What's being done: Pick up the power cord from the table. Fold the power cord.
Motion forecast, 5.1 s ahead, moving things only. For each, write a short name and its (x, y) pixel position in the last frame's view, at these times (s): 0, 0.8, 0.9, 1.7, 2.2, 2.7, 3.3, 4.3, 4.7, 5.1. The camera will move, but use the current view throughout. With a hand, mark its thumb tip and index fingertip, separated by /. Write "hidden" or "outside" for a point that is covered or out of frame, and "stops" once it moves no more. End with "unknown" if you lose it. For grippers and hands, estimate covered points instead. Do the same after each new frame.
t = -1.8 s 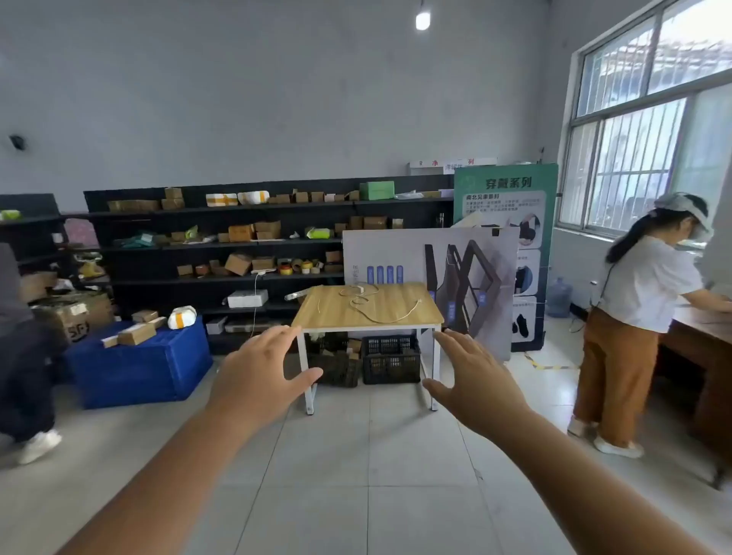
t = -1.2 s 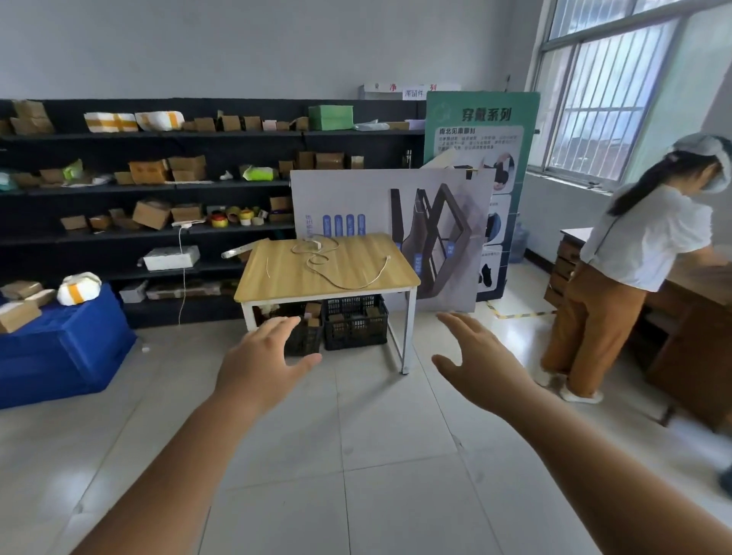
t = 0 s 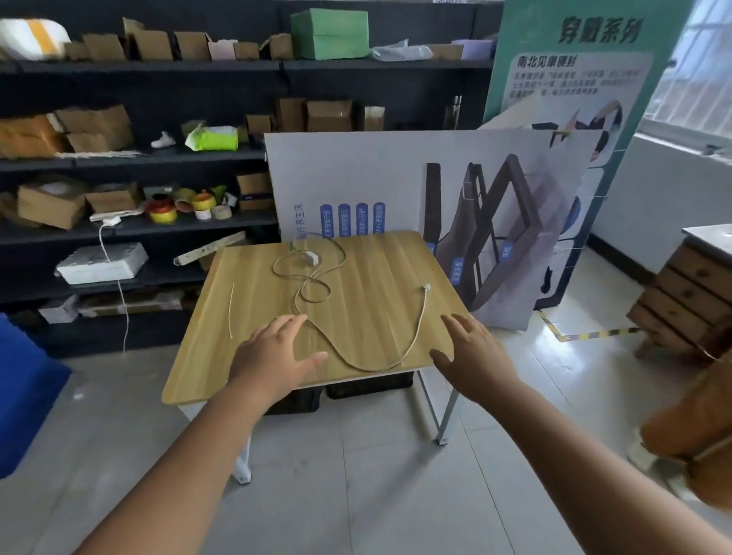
gray power cord: (307, 291) (307, 291) (302, 288) (322, 310) (364, 261) (385, 191) (393, 245) (401, 242) (445, 204) (438, 247)
left hand: (325, 347)/(303, 309) (349, 327)/(329, 323) (348, 332)/(329, 332) (351, 298)/(352, 299) (369, 224)/(373, 227) (343, 234)/(345, 236) (375, 193)/(382, 192) (380, 261)/(381, 259) (355, 268)/(358, 271) (330, 200)/(337, 198)
right hand: (431, 350)/(443, 315) (421, 302)/(427, 305) (420, 308)/(425, 308) (397, 278)/(393, 282) (373, 227)/(369, 229) (393, 147)/(395, 157) (380, 187)/(376, 192) (396, 165)/(396, 174) (435, 118)/(438, 130) (412, 182)/(417, 192)

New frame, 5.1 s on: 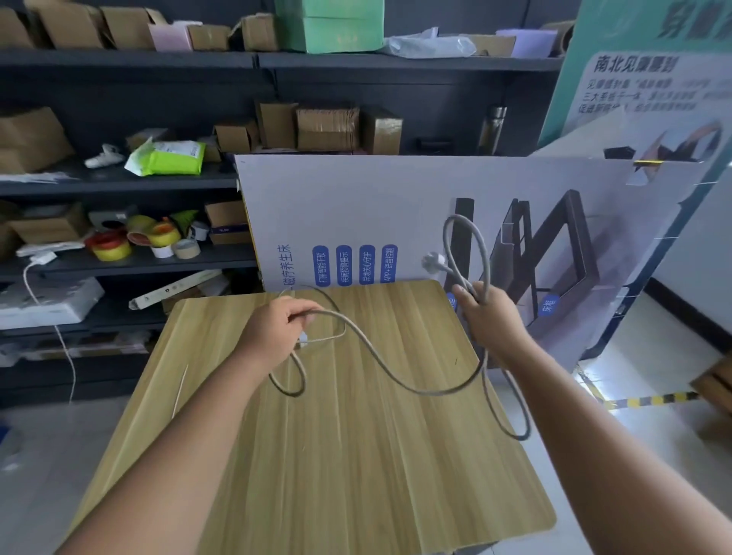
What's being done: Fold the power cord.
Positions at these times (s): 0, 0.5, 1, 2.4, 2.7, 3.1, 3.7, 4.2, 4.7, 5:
gray power cord: (480, 349) (506, 291) (526, 304) (398, 348) (434, 321) (460, 319) (423, 338) (407, 347) (439, 314) (446, 336)
left hand: (309, 314)/(322, 309) (294, 436)/(304, 447) (257, 411)/(269, 389) (342, 346)/(317, 319) (351, 345)/(325, 315) (380, 331)/(392, 332) (396, 290)/(392, 295) (397, 300)/(376, 306) (361, 427)/(361, 441) (322, 343)/(330, 356)
right hand: (458, 288)/(467, 310) (544, 216)/(544, 239) (543, 218)/(554, 243) (355, 297)/(377, 312) (399, 239)/(420, 263) (431, 252)/(453, 273) (400, 289)/(393, 297) (389, 303)/(383, 320) (419, 235)/(429, 263) (415, 276)/(431, 292)

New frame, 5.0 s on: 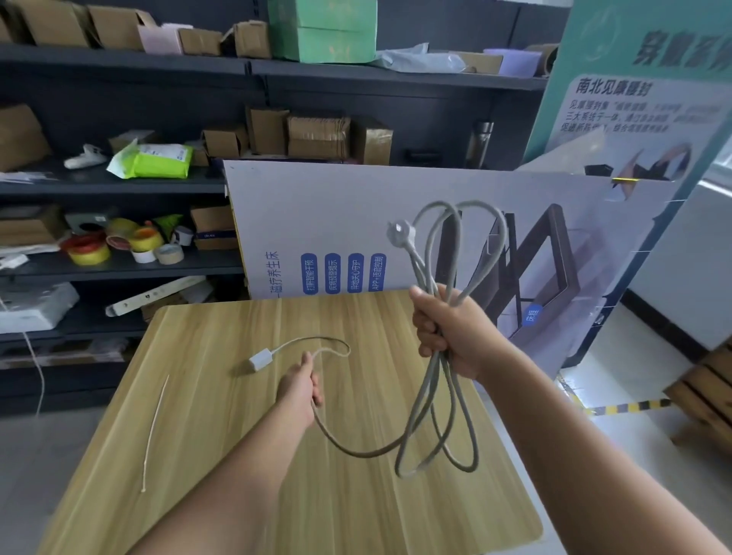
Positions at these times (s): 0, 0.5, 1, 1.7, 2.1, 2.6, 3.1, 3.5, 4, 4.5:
gray power cord: (438, 349) (406, 364) (421, 368) (471, 329) (429, 339) (406, 342) (408, 332) (399, 343) (357, 363) (310, 390)
left hand: (312, 355)/(320, 368) (375, 351)/(392, 329) (365, 391)/(346, 345) (379, 360)/(387, 374) (369, 298)/(381, 282) (383, 297)/(386, 308) (357, 315)/(366, 332) (412, 401)/(412, 376) (359, 374)/(340, 366) (328, 412)/(311, 396)
right hand: (410, 289)/(426, 306) (399, 295)/(377, 313) (389, 316)/(406, 319) (441, 283)/(441, 277) (399, 309)/(400, 308) (377, 324)/(374, 321) (391, 298)/(394, 319) (385, 293)/(398, 310) (382, 313)/(386, 330) (323, 333)/(331, 349)

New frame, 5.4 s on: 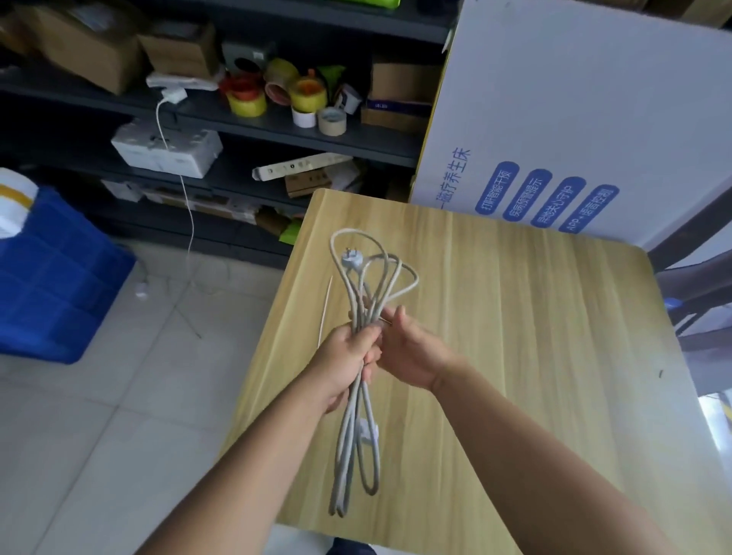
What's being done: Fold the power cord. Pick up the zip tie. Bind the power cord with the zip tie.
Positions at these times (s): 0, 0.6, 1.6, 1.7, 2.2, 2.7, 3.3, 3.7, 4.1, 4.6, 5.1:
gray power cord: (361, 364) (231, 393) (283, 404) (289, 405) (292, 406) (296, 407) (406, 397) (534, 386) (628, 383) (656, 383) (654, 387)
white zip tie: (324, 312) (324, 312) (337, 360) (344, 353) (337, 369) (350, 364) (472, 280) (647, 317) outside (689, 328) (680, 323)
left hand: (381, 323)/(383, 338) (245, 356)/(246, 370) (301, 367)/(303, 380) (307, 369)/(310, 379) (311, 369)/(314, 381) (317, 376)/(315, 387) (435, 355)/(435, 366) (569, 347)/(570, 361) (677, 347)/(679, 359) (714, 356)/(731, 327) (710, 336)/(722, 343)
right hand: (383, 308)/(349, 313) (316, 372)/(318, 370) (371, 396)/(365, 386) (376, 402)/(369, 394) (379, 424)/(377, 415) (380, 413)/(377, 412) (470, 361)/(482, 365) (619, 341)/(635, 352) (688, 341)/(698, 341) (715, 333)/(695, 333) (697, 333)/(646, 340)

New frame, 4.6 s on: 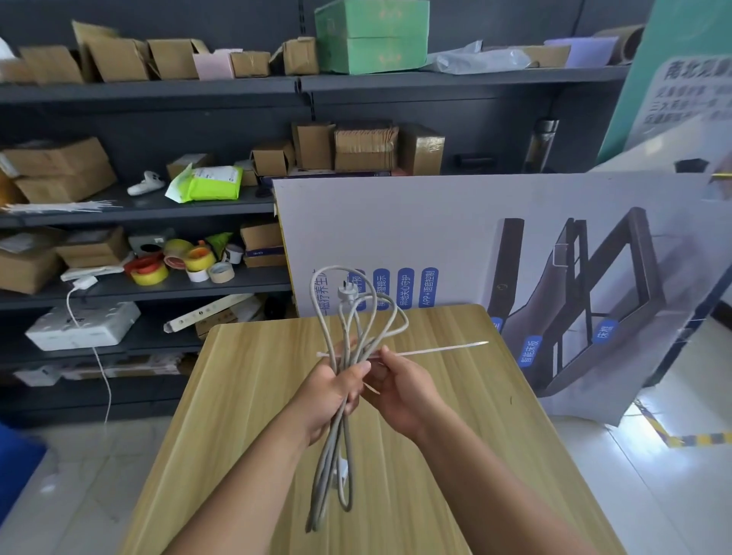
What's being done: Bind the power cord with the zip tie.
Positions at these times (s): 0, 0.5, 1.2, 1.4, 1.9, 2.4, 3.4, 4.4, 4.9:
gray power cord: (342, 391) (339, 394) (330, 394) (327, 398) (327, 391) (327, 392) (325, 391) (330, 403) (332, 404)
white zip tie: (406, 352) (399, 351) (369, 359) (336, 350) (309, 366) (306, 368) (311, 375) (316, 380) (343, 388)
left hand: (368, 364)/(374, 343) (359, 352)/(370, 355) (348, 352)/(363, 362) (350, 358)/(342, 393) (350, 360)/(340, 401) (351, 361)/(338, 404) (343, 371)/(331, 403) (355, 381)/(358, 377) (353, 359)/(358, 351)
right hand: (376, 350)/(353, 353) (362, 353)/(342, 366) (398, 323)/(391, 286) (355, 337)/(344, 347) (334, 354)/(323, 365) (334, 353)/(319, 366) (342, 365)/(312, 360) (345, 359)/(332, 378) (357, 356)/(345, 361)

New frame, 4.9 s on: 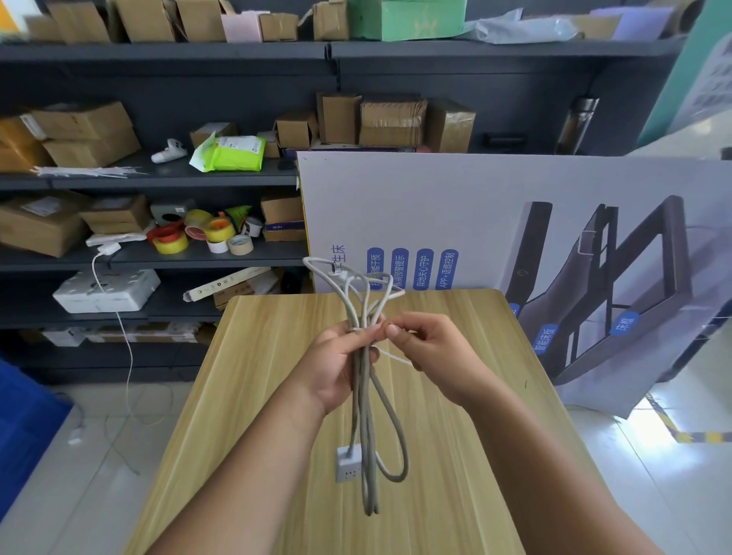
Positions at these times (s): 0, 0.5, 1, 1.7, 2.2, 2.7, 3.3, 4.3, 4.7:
gray power cord: (363, 372) (360, 372) (360, 371) (362, 375) (364, 373) (369, 363) (366, 355) (355, 338) (354, 337)
white zip tie: (387, 352) (396, 357) (392, 348) (394, 350) (386, 338) (378, 322) (380, 330) (379, 321) (393, 315)
left hand: (385, 329)/(389, 323) (376, 323)/(386, 314) (382, 321)/(388, 311) (383, 320)/(393, 313) (389, 330)/(392, 321) (390, 324)/(383, 312) (392, 345)/(382, 304) (382, 315)/(361, 293) (379, 315)/(363, 298)
right hand: (389, 327)/(376, 331) (433, 297)/(407, 296) (399, 316)/(393, 324) (393, 318)/(390, 328) (386, 324)/(397, 323) (400, 316)/(398, 317) (418, 309)/(416, 311) (416, 318)/(413, 323) (458, 313)/(455, 317)

